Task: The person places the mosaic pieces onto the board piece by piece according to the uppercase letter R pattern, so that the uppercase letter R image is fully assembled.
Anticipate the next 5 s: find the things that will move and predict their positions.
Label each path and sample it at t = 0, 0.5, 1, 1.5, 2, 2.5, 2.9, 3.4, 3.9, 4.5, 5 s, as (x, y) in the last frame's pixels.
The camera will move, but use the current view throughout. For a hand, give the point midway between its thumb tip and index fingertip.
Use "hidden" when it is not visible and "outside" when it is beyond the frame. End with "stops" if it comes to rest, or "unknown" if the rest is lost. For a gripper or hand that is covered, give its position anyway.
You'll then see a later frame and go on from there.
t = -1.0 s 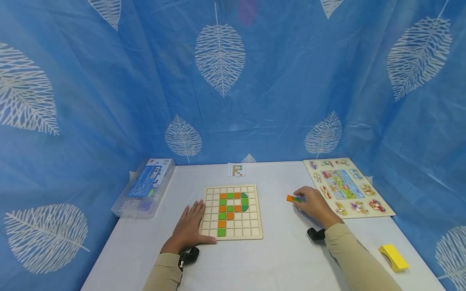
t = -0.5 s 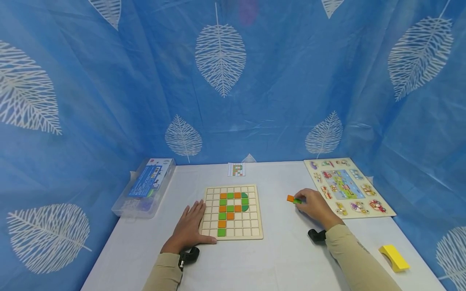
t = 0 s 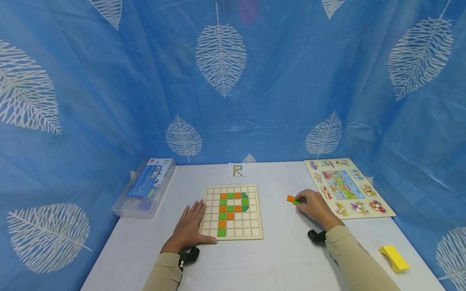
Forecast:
green square mosaic tile: (297, 202) (291, 204) (274, 208) (254, 213) (239, 219) (238, 224) stops
right hand: (298, 204) (292, 205) (276, 210) (255, 214) (239, 221) (239, 227) (240, 227) (250, 215) (263, 202) (277, 195) (288, 195)

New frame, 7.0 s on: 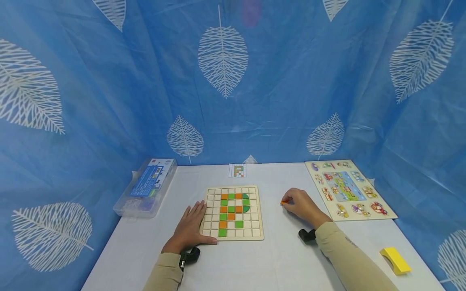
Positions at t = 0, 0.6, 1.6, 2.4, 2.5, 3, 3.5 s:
orange square mosaic tile: (285, 202) (276, 207) (252, 227) (247, 232) stops
right hand: (285, 205) (276, 212) (252, 230) (248, 237) (248, 237) (251, 233) (261, 225)

